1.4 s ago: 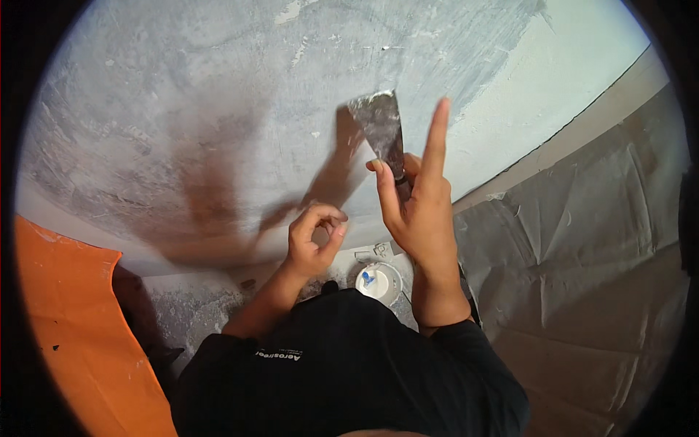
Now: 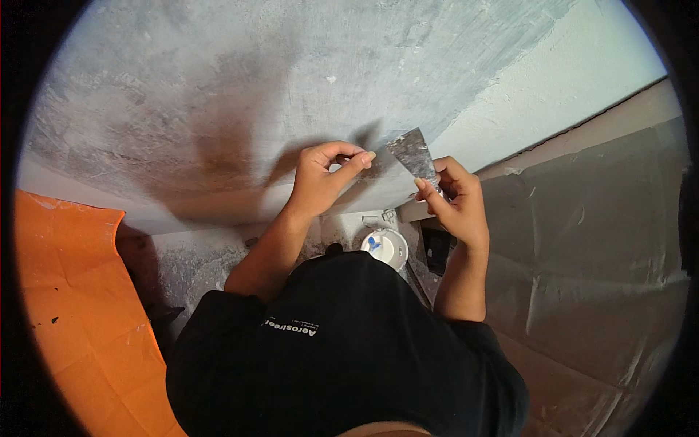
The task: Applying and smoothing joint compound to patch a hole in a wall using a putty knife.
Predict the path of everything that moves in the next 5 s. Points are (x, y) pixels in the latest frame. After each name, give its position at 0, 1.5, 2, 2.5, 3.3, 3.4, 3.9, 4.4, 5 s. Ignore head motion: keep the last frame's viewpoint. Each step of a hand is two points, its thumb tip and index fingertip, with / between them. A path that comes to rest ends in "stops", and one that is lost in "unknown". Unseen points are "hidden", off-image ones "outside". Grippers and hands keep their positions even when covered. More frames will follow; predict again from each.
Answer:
metal putty knife: (424, 170) (471, 218) (461, 226) (423, 241) (311, 336) (306, 340) (330, 339) (327, 327) (316, 304)
left hand: (367, 160)/(369, 158) (420, 210)/(419, 201) (409, 224)/(402, 216) (375, 243)/(373, 240) (286, 337)/(287, 336) (281, 344)/(283, 343) (315, 337)/(304, 331) (309, 324)/(296, 315) (306, 305)/(289, 294)
right hand: (418, 184)/(422, 178) (465, 226)/(465, 220) (457, 236)/(459, 232) (421, 252)/(421, 253) (311, 346)/(321, 346) (305, 349)/(315, 349) (327, 337)/(328, 344) (320, 326)/(317, 328) (310, 302)/(308, 300)

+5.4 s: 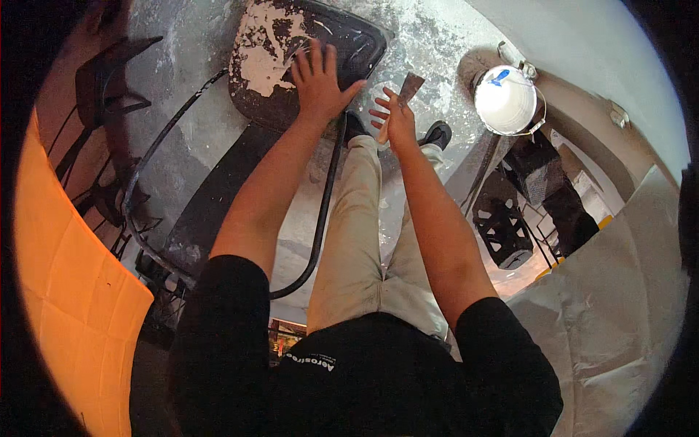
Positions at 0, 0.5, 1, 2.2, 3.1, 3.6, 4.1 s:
metal putty knife: (401, 103) (401, 118) (447, 161) hidden hidden hidden hidden
left hand: (365, 90)/(335, 50) (358, 80)/(311, 37) (326, 85)/(313, 80) unknown
right hand: (393, 94)/(384, 88) (393, 111)/(384, 107) (439, 155)/(423, 147) unknown

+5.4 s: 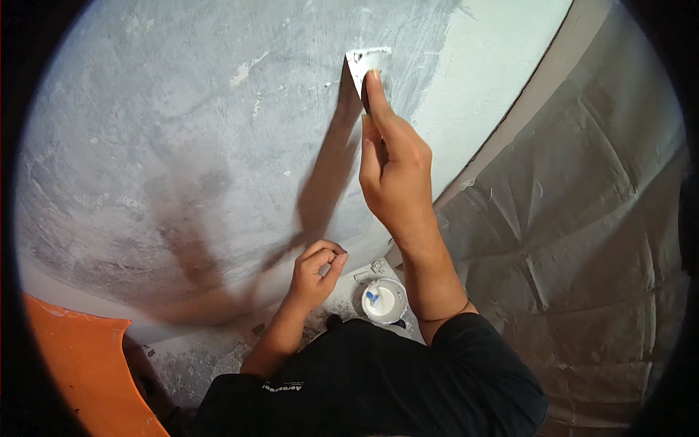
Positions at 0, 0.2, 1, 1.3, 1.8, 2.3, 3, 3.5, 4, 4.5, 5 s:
metal putty knife: (372, 96) (375, 84) (379, 56) (393, 85) (429, 136) (441, 141) (410, 132) (415, 127) (415, 148) (448, 140) (388, 92)
left hand: (342, 257)/(338, 261) (349, 256)/(348, 259) (360, 258)/(356, 255) (360, 257)/(360, 262) (357, 261)/(347, 234) (362, 264)/(359, 248) (375, 268)/(373, 264) (370, 275)/(365, 269) (374, 269)/(372, 264) (369, 268)/(365, 274) (335, 251)/(323, 237)
right hand: (373, 129)/(373, 79) (377, 114)/(374, 63) (377, 89)/(372, 41) (385, 114)/(391, 68) (417, 155)/(437, 122) (438, 153)/(438, 137) (412, 137)/(404, 140) (416, 127)/(407, 141) (416, 147)/(409, 160) (450, 149)/(428, 159) (376, 103)/(390, 75)

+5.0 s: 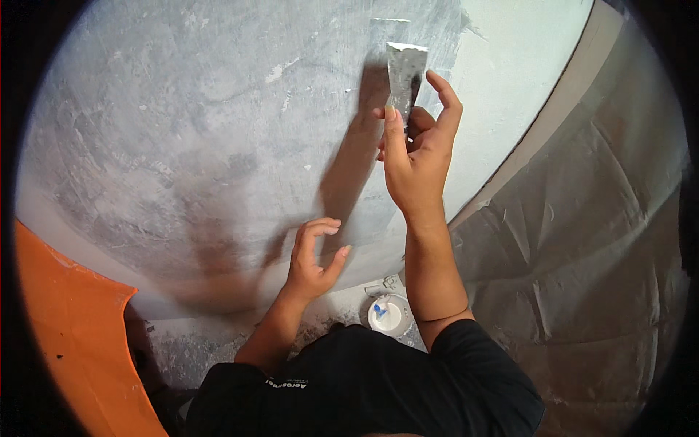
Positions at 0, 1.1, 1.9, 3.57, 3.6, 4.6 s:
metal putty knife: (402, 102) (402, 51) (387, 125) (367, 214) stops
left hand: (344, 247)/(333, 231) (359, 245)/(354, 235) (358, 250)/(341, 216) (340, 250)/(328, 234) (341, 250)/(329, 234) (348, 233)/(350, 225)
right hand: (390, 110)/(405, 87) (388, 56)/(397, 17) (386, 148)/(394, 109) (365, 229)/(369, 203) stops

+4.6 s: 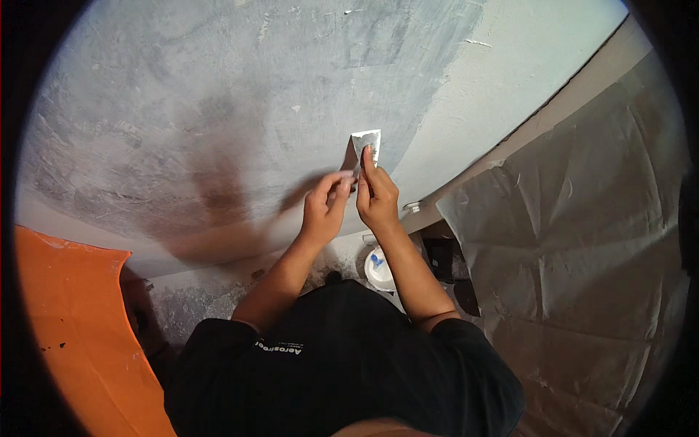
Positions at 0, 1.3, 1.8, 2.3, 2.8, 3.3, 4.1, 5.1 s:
metal putty knife: (366, 160) (366, 187) (371, 167) (368, 169) (366, 165) (367, 164) (368, 163) (368, 177)
left hand: (347, 184)/(349, 174) (359, 171)/(360, 174) (364, 168)/(368, 178) (363, 160)/(368, 174) (357, 151)/(366, 162) (358, 150)/(368, 160) (359, 145)/(367, 157) (360, 179)/(367, 196)
right hand: (365, 176)/(368, 148) (371, 191)/(366, 188) (371, 167)/(361, 170) (374, 159)/(359, 165) (374, 149)/(360, 171) (372, 148)/(363, 172) (371, 142)/(362, 167) (369, 179)/(360, 194)

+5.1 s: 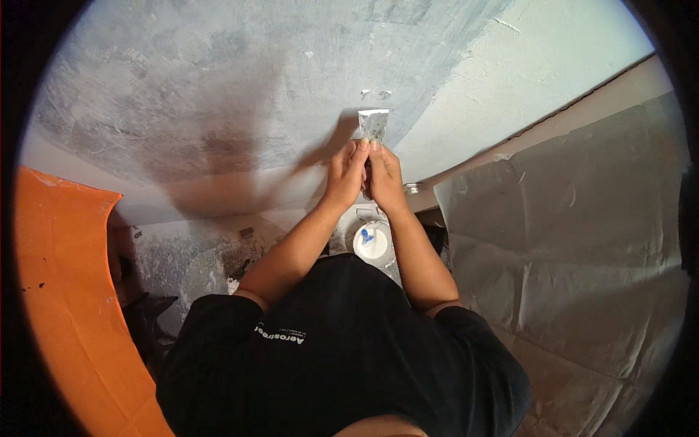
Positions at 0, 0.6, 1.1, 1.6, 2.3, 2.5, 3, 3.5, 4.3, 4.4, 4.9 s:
metal putty knife: (371, 142) (361, 120) (363, 116) (366, 111) (367, 116) (368, 118) (370, 119) (372, 100) (371, 111) (370, 115) (389, 132)
left hand: (364, 143)/(368, 161) (352, 123)/(367, 129) (354, 115)/(368, 124) (357, 110)/(373, 121) (361, 118)/(374, 125) (363, 140)/(370, 139) (332, 181)/(331, 168) (341, 121)/(346, 125) (375, 142)/(378, 136) (376, 150)/(374, 147) (367, 150)/(383, 155)
right hand: (373, 143)/(361, 158) (358, 125)/(349, 143) (360, 118)/(349, 137) (365, 115)/(354, 136) (367, 117)/(354, 140) (370, 117)/(359, 146) (371, 116)/(363, 145) (376, 97)/(366, 133) (367, 105)/(356, 133) (371, 108)/(357, 131) (400, 128)/(366, 128)

